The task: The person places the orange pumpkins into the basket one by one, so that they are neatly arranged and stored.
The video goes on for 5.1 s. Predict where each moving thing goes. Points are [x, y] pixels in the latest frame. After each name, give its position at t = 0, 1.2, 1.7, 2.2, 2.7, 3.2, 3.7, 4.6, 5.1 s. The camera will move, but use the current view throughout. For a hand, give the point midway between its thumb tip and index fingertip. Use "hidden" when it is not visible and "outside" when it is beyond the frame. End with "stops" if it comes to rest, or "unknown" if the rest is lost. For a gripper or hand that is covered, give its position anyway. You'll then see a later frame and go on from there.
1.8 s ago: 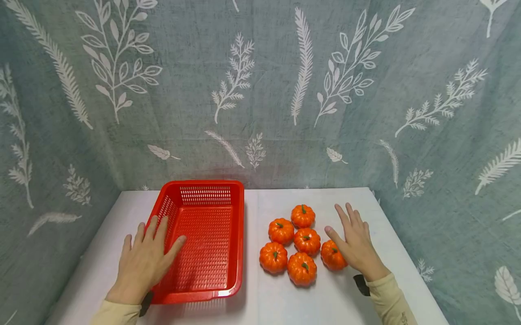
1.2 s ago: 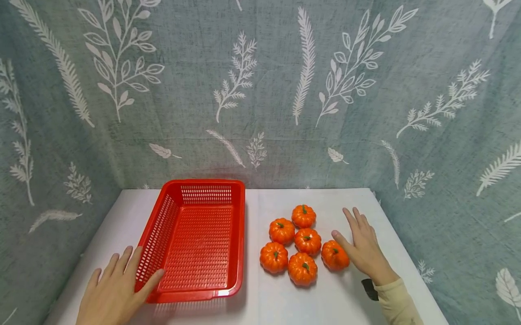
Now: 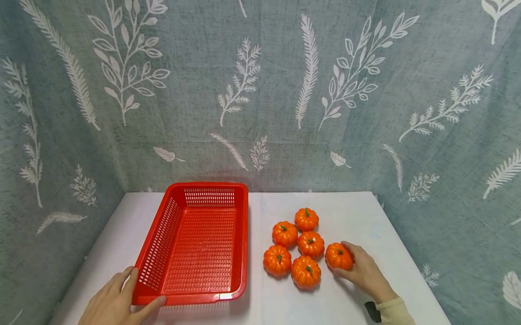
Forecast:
small orange pumpkin: [339, 257] [282, 231] [248, 233] [211, 230] [179, 241] [173, 257] [173, 267] [172, 272] [176, 271]
right hand: [330, 255] [275, 231] [241, 231] [204, 228] [173, 239] [167, 255] [168, 267] [167, 270] [175, 252]

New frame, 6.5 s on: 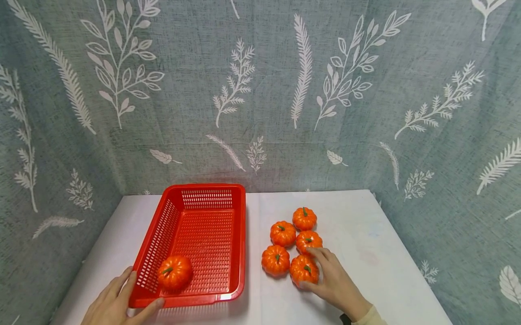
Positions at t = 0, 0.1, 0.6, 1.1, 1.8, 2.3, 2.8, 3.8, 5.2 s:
small orange pumpkin: [304, 271] [304, 271] [303, 271] [304, 267] [288, 254] [264, 246] [234, 244] [207, 265] [210, 271]
right hand: [294, 265] [294, 267] [294, 271] [296, 265] [281, 251] [256, 245] [227, 242] [200, 264] [211, 240]

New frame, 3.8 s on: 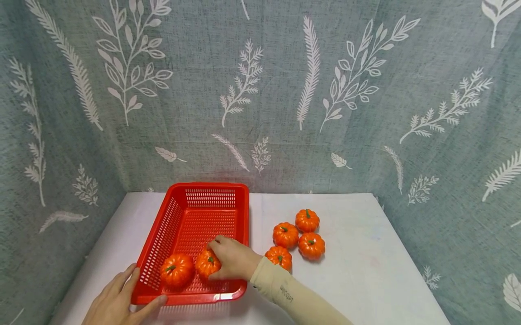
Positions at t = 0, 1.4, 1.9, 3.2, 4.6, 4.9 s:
small orange pumpkin: [278, 260] [278, 260] [278, 260] [276, 260] [244, 225] [231, 223]
right hand: [203, 263] [215, 239] [261, 239] [269, 258] [238, 223] [224, 219]

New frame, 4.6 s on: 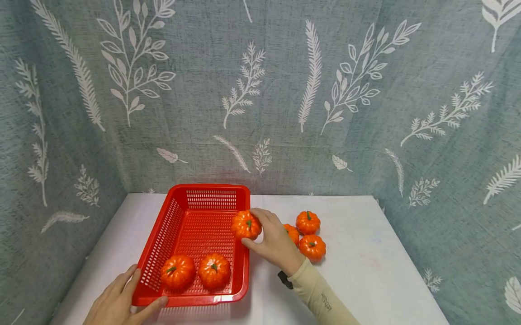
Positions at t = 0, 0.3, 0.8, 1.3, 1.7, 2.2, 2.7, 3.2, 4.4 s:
small orange pumpkin: [246, 226] [232, 224] [208, 217] [189, 223] [183, 233] [185, 241] [186, 241] stops
right hand: [239, 224] [225, 221] [202, 215] [183, 221] [178, 230] [178, 239] [181, 239] [181, 238] [214, 221]

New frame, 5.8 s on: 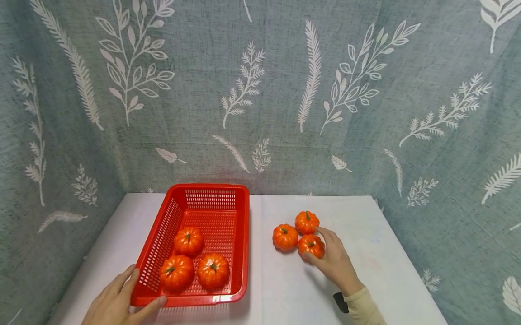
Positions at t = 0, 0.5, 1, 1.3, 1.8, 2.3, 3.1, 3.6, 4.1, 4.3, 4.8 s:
small orange pumpkin: [311, 246] [311, 246] [312, 248] [311, 249] [312, 248] [311, 245] [298, 237] [280, 232] [261, 226] [251, 222] [231, 218]
right hand: [302, 241] [306, 246] [306, 246] [304, 247] [305, 246] [305, 243] [291, 234] [273, 231] [254, 224] [245, 220] [224, 216]

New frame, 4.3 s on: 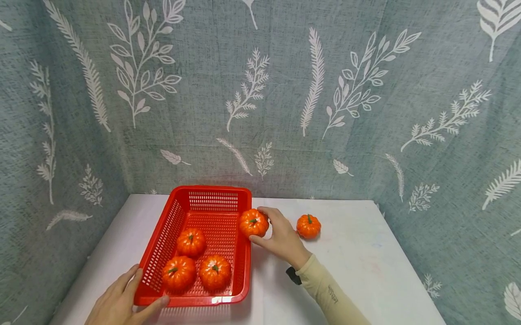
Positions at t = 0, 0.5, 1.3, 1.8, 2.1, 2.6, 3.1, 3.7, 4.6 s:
small orange pumpkin: [254, 224] [234, 219] [218, 232] [217, 239] stops
right hand: [247, 222] [227, 217] [210, 231] [209, 239] [210, 239] [210, 238] [211, 228] [250, 224] [279, 235]

